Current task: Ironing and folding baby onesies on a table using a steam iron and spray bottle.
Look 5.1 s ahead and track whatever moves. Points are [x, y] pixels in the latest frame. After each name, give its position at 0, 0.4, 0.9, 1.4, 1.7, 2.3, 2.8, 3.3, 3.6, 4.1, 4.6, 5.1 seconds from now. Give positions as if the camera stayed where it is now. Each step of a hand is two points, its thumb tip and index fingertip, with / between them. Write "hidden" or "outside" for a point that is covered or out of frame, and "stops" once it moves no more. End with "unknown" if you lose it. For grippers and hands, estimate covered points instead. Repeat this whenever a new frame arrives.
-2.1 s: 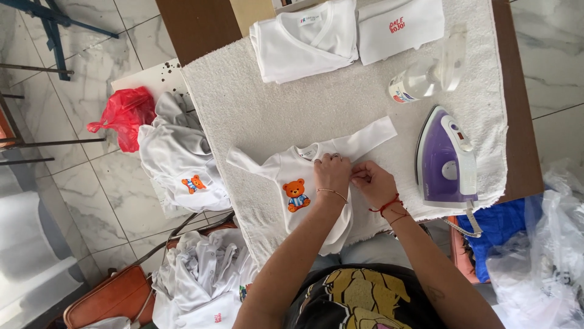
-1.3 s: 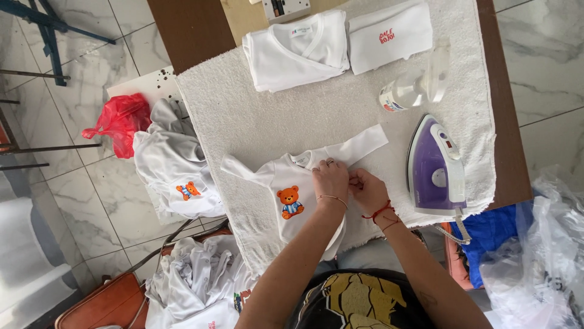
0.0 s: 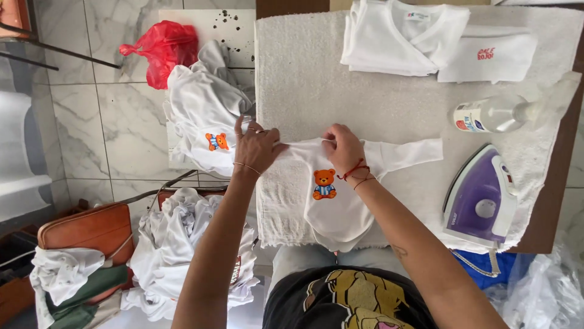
white baby onesie with teddy bear print: [339, 189] [342, 186] [339, 188] [336, 187] [340, 187] [334, 188] [334, 188] [334, 188] [334, 188] [334, 188] [342, 189] [338, 169]
purple and white steam iron: [481, 199] [481, 199] [481, 199] [481, 199] [481, 199] [285, 147] [270, 149] [256, 148] [243, 130] [379, 183] [460, 221] [460, 221]
left hand: [284, 146]/[274, 140] [267, 144]/[253, 146] [266, 147]/[260, 146] [271, 153]/[273, 132] [313, 168]/[290, 138] [254, 195]/[248, 186] [247, 192]/[246, 186] [247, 191]/[248, 186] [250, 193]/[251, 188] [268, 180]/[264, 169] [311, 152]/[304, 144] [303, 136]/[296, 132]
right hand: [324, 142]/[326, 137] [382, 136]/[378, 129] [303, 151]/[301, 146] [315, 159]/[316, 135] [487, 192]/[530, 194] [268, 162]/[258, 140] [251, 159]/[238, 140] [248, 155]/[233, 138] [242, 136]/[232, 115] [368, 179]/[384, 154] [438, 176]/[451, 156] [403, 129]/[408, 132]

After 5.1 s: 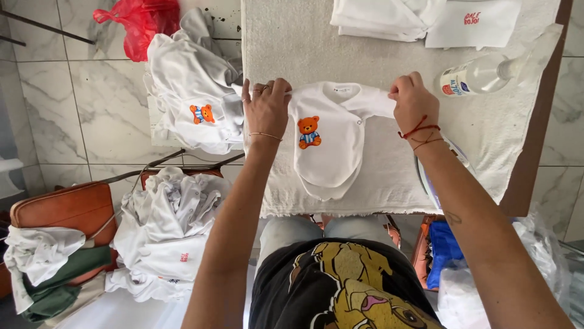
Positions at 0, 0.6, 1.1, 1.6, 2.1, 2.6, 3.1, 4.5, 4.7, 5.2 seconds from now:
white baby onesie with teddy bear print: [328, 133] [330, 133] [332, 134] [329, 133] [330, 133] [330, 131] [330, 128] [343, 125] [329, 158] [324, 142]
purple and white steam iron: [443, 178] [455, 177] [462, 177] stops
left hand: [293, 99]/[286, 94] [314, 171]/[319, 172] [324, 181]/[327, 179] [318, 185]/[312, 183] [317, 184]/[308, 181] [319, 186]/[311, 181] [311, 181]/[306, 180] [261, 194]/[264, 175] [266, 198]/[275, 196] [342, 195]/[359, 179]
right hand: [393, 92]/[398, 95] [453, 173]/[477, 166] [328, 203]/[333, 194] [328, 183]/[328, 179] [329, 183]/[329, 184] [335, 183]/[336, 181] [319, 181]/[320, 181] [476, 172]/[469, 164] [422, 178]/[418, 183] [375, 189]/[365, 191]

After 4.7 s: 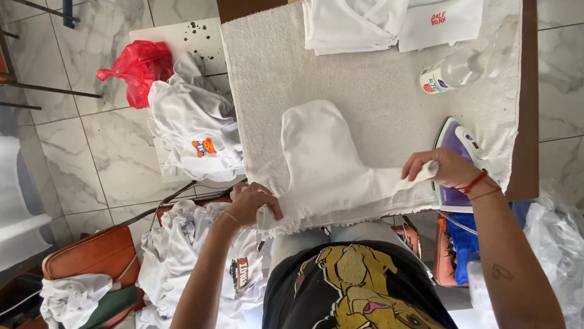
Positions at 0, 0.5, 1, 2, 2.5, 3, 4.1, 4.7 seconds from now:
white baby onesie with teddy bear print: [324, 169] [319, 154] [318, 156] [323, 176] [329, 185] [328, 198] [328, 186] [329, 187]
left hand: [271, 217]/[278, 214] [344, 203]/[358, 184] [328, 205]/[327, 200] [284, 167]/[296, 164] [307, 184]/[303, 186] [310, 202]/[298, 180] [298, 188]/[294, 185] [311, 191]/[298, 169]
right hand: [414, 175]/[411, 180] [374, 191]/[365, 195] [345, 195]/[343, 186] [351, 161]/[344, 161] [347, 183]/[353, 177] [342, 194]/[350, 178] [353, 184]/[353, 178] [349, 191]/[351, 170]

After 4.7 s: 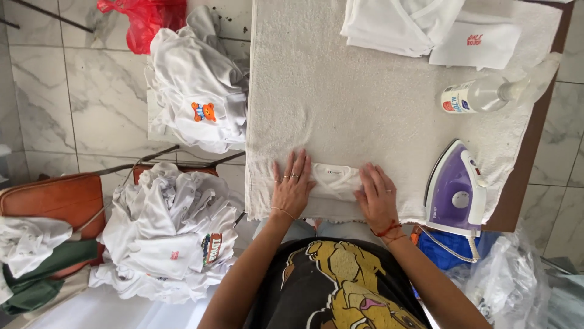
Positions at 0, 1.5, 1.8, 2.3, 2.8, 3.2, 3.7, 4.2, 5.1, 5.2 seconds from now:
white baby onesie with teddy bear print: [334, 181] [410, 4] stops
white baby onesie with teddy bear print: [198, 90] [198, 90] [196, 86] [199, 87] [175, 178] [248, 239] [275, 178] [320, 200] [337, 145] [337, 143]
left hand: [315, 180]/[308, 156] [235, 99]/[234, 95] [240, 112]/[229, 113] [241, 104]/[233, 107] [177, 249]/[183, 231] outside/[142, 183] [248, 194]/[201, 161] [302, 227]/[286, 183] [309, 164]/[306, 146] [300, 154]/[296, 147]
right hand: [353, 189]/[360, 169] [394, 77]/[409, 68] [300, 152]/[302, 144] [282, 166]/[279, 164] [266, 187]/[277, 136] [301, 238]/[293, 194] [353, 196]/[347, 180] [359, 255]/[364, 222] [363, 183]/[379, 170] [372, 178]/[383, 175]

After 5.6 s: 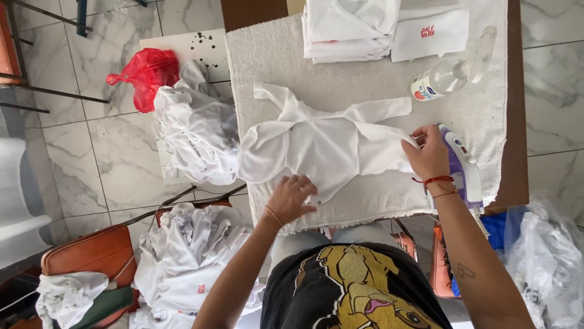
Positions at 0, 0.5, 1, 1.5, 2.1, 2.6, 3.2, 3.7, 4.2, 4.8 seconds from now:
white baby onesie with teddy bear print: [321, 151] [332, 162] [328, 166] [331, 158] [331, 151] [334, 152] [327, 147] [320, 153] [323, 149] [325, 148]
purple and white steam iron: [458, 170] [458, 170] [446, 187] [331, 197] [320, 185] [335, 146] [310, 163] [333, 162] [326, 186] [339, 167]
left hand: [314, 200]/[312, 188] [338, 225]/[338, 215] [316, 220]/[321, 214] [305, 122]/[305, 114] [307, 112]/[296, 109] [319, 97]/[316, 99] [254, 170]/[255, 165] [260, 186]/[261, 183] [262, 183]/[264, 180] [246, 171]/[229, 162]
right hand: [403, 142]/[417, 136] [430, 142]/[440, 139] [445, 190]/[470, 170] [326, 197]/[349, 179] [315, 188]/[327, 164] [329, 144]/[346, 124] [301, 159]/[312, 134] [327, 166]/[325, 141] [319, 182]/[334, 164] [334, 162]/[353, 145]

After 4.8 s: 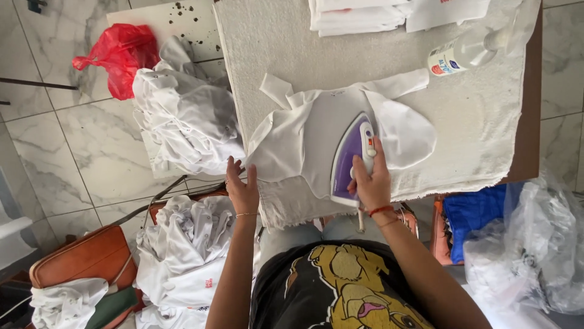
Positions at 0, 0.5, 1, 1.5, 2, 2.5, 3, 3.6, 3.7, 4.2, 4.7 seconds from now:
purple and white steam iron: [356, 159] [322, 158] [341, 151] [367, 186] [478, 152] [487, 139] [482, 143] [482, 143] [482, 143] [482, 143] [476, 143]
left hand: [252, 167]/[232, 159] [254, 160]/[244, 156] [255, 158]/[243, 150] [231, 160]/[229, 161] [311, 136]/[302, 128] [269, 136]/[270, 136] [295, 163]/[294, 155] [343, 171]/[339, 158] [348, 172]/[338, 155] [318, 167]/[311, 170] [324, 151]/[320, 147]
right hand: [356, 156]/[374, 136] [316, 159]/[324, 130] [338, 148]/[351, 125] [366, 187]/[364, 157] [487, 148]/[499, 127] [497, 132]/[523, 114] [417, 130]/[422, 130] [378, 168]/[376, 158] [369, 172]/[368, 159] [382, 169]/[379, 166] [485, 149]/[510, 136]

